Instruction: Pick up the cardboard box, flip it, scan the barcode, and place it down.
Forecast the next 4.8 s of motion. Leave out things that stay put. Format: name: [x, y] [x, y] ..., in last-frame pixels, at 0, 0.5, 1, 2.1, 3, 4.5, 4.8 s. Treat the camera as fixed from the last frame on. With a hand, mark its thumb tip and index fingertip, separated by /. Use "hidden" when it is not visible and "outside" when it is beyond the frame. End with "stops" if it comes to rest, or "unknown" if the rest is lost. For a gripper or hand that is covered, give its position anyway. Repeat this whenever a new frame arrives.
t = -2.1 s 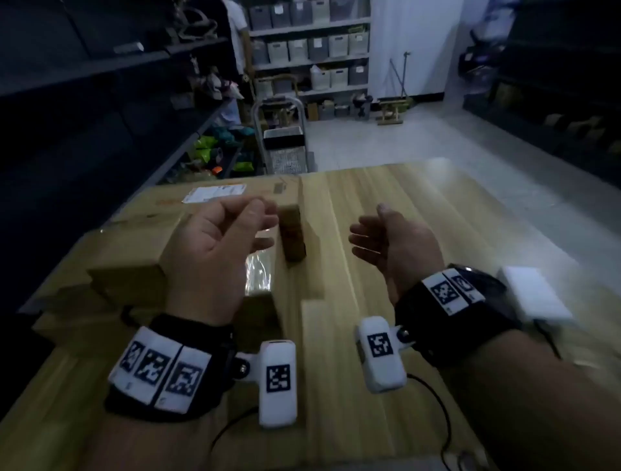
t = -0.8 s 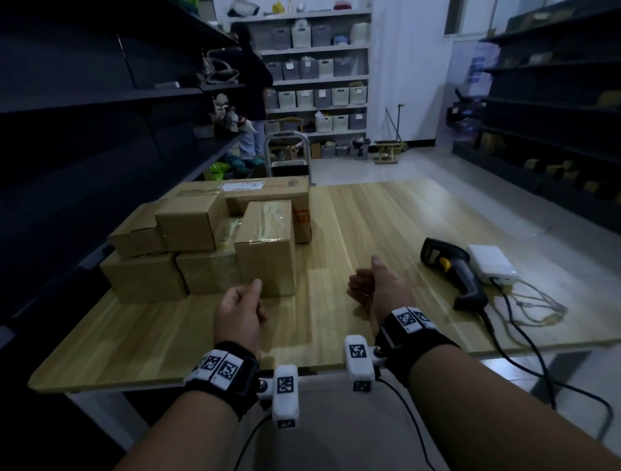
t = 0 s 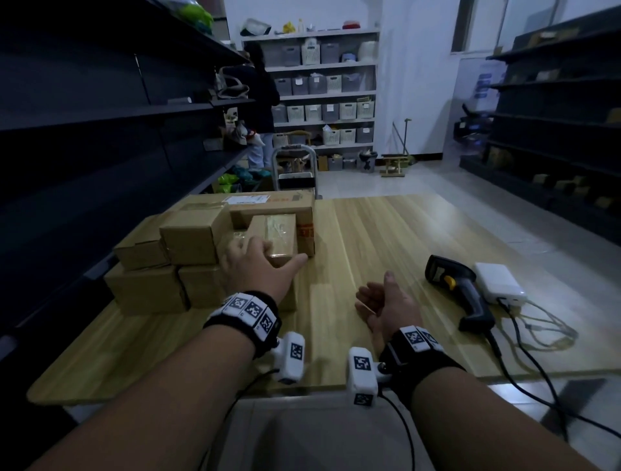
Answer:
taped cardboard box with white label: [274, 251] [311, 269] [336, 281] [334, 277] [346, 263] [334, 260] [338, 253]
left hand: [304, 254]/[270, 244] [305, 258]/[280, 264] [300, 261]/[295, 282] [293, 266]/[301, 273] [317, 245]/[316, 252] [305, 280]/[301, 280] [311, 295]/[302, 284]
right hand: [384, 275]/[366, 290] [393, 273]/[367, 285] [391, 269]/[365, 273] [376, 279]/[381, 272] [379, 275]/[376, 265] [379, 284]/[376, 275] [377, 279]/[372, 276]

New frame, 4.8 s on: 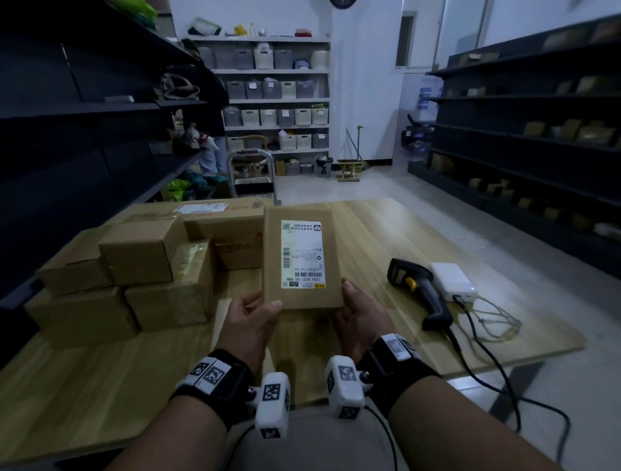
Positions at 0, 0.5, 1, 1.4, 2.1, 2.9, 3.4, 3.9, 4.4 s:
black handheld barcode scanner: [421, 288] [417, 283] [413, 278] [411, 268] [351, 235] [349, 239] [372, 233] [415, 287] [428, 291]
left hand: [277, 307]/[267, 296] [277, 304]/[260, 278] [278, 304]/[261, 277] [278, 303]/[260, 277] [282, 298]/[258, 279] [279, 301]/[259, 280] [277, 299]/[258, 277] [276, 299]/[262, 280] [281, 290]/[272, 280]
right hand: [343, 286]/[338, 283] [367, 245]/[368, 255] [411, 281]/[427, 281] [408, 285]/[420, 289] [351, 254]/[357, 253] [346, 259]/[353, 256] [350, 243]/[361, 251] [402, 272]/[392, 281] [422, 269]/[404, 277]

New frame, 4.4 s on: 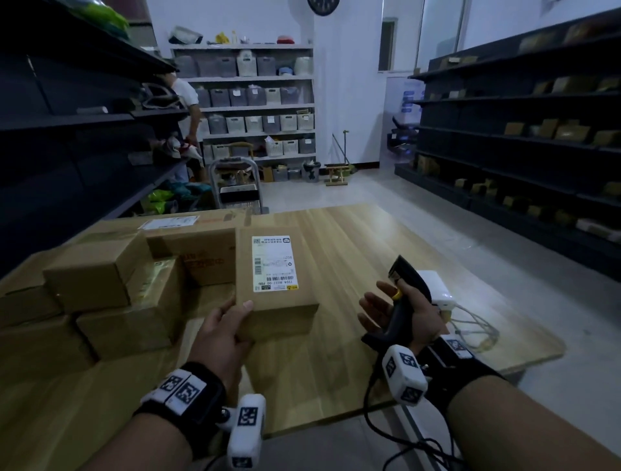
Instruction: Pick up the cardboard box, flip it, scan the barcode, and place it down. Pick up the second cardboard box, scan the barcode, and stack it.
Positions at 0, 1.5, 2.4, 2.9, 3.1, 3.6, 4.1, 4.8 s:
taped cardboard box with white label: [276, 280] [349, 255] [342, 251] stops
black handheld barcode scanner: [402, 303] [404, 303] [364, 293] [299, 283] [299, 279] [307, 281] [343, 297] [343, 304]
small cardboard box with white label: [100, 272] [100, 272] [100, 272] [100, 272] [120, 262] [155, 260] [259, 313] [276, 335]
left hand: [250, 308]/[242, 297] [326, 249]/[316, 262] [248, 246]/[238, 246] [126, 260]/[88, 243] [140, 262]/[103, 261] [166, 285]/[127, 259] [268, 363]/[216, 291] [259, 350]/[221, 293]
right hand: [396, 280]/[378, 289] [398, 278]/[380, 286] [350, 284]/[351, 299] [275, 283]/[280, 285] [279, 283]/[279, 283] [286, 285]/[288, 284] [319, 304]/[321, 301] [318, 313]/[321, 308]

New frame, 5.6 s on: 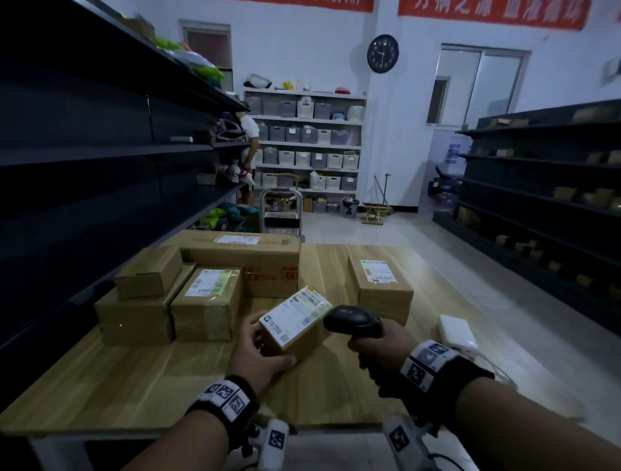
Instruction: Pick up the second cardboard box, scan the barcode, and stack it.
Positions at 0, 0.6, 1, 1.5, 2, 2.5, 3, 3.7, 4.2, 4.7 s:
black handheld barcode scanner: [362, 331] [353, 313] [359, 312] [363, 313] [405, 323] [425, 349] [425, 345] [423, 346] [423, 348] [417, 347]
small cardboard box with white label: [296, 323] [285, 318] [289, 319] [289, 319] [291, 320] [302, 326] [356, 263] [379, 262] stops
left hand: [294, 363]/[270, 316] [288, 355]/[260, 308] [286, 356]/[262, 310] [292, 353]/[262, 309] [295, 353]/[265, 311] [304, 359]/[275, 316] [355, 279]/[320, 251] [386, 262]/[348, 243] [372, 264]/[341, 253] [304, 269]/[276, 261]
right hand: [350, 345]/[350, 341] [346, 332]/[351, 336] [353, 332]/[361, 338] [357, 332]/[360, 336] [384, 315]/[391, 330] [425, 327]/[409, 337] [420, 325]/[405, 335] [416, 325]/[404, 337] [418, 327]/[407, 336] [408, 328]/[399, 342]

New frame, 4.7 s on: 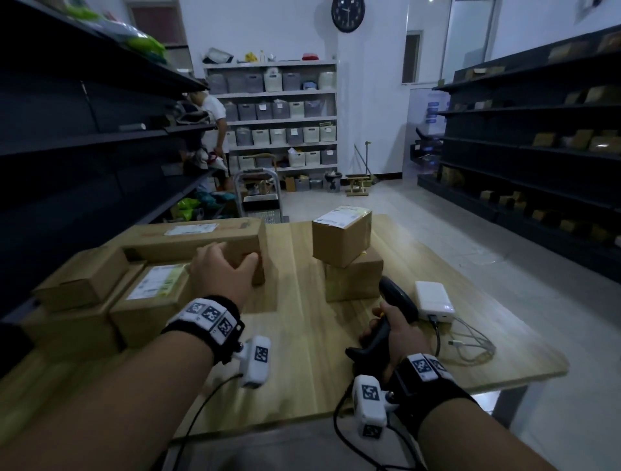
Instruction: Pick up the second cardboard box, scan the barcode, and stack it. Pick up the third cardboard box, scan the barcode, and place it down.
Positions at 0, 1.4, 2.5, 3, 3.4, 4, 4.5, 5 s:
black handheld barcode scanner: [387, 320] [382, 322] [354, 314] [333, 289] [336, 272] [337, 282] [338, 285] [341, 286]
cardboard box with yellowish tape and label: [155, 301] [290, 316] [285, 315] [271, 295] [268, 297] stops
left hand: [255, 253]/[225, 247] [296, 294]/[292, 280] [247, 304]/[263, 310] [252, 314]/[240, 294] [254, 324]/[234, 294] [250, 324]/[231, 293] [252, 323]/[232, 294] [255, 321]/[231, 295]
right hand: [377, 302]/[369, 317] [371, 305]/[365, 318] [344, 300]/[340, 306] [315, 292]/[316, 286] [322, 286]/[330, 286] [324, 303]/[324, 293] [322, 309]/[326, 302] [323, 305]/[328, 305]

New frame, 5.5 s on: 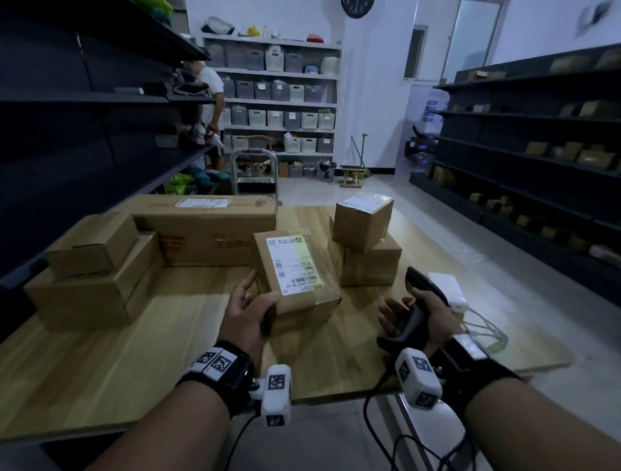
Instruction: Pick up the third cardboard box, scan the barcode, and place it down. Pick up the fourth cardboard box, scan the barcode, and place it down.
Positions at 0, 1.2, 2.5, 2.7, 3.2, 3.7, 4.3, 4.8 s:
black handheld barcode scanner: [416, 310] [418, 311] [280, 318] [277, 320] [277, 319] [278, 320] [274, 321] [257, 328]
cardboard box with yellowish tape and label: [296, 277] [334, 277] [326, 278] stops
small flat cardboard box: [92, 245] [92, 245] [92, 245] [101, 234] [147, 238] [188, 292] [167, 284] [164, 284]
left hand: [279, 296]/[259, 273] [323, 268]/[308, 278] [119, 240]/[94, 234] [123, 241]/[87, 221] [141, 247]/[126, 242] [154, 305]/[162, 309] [136, 303]/[156, 303] [145, 304]/[157, 308]
right hand: [409, 288]/[405, 302] [412, 287]/[405, 301] [273, 292]/[271, 307] [270, 293]/[267, 309] [269, 293]/[267, 308] [269, 294]/[266, 309] [261, 301]/[258, 314] [235, 315]/[241, 332]

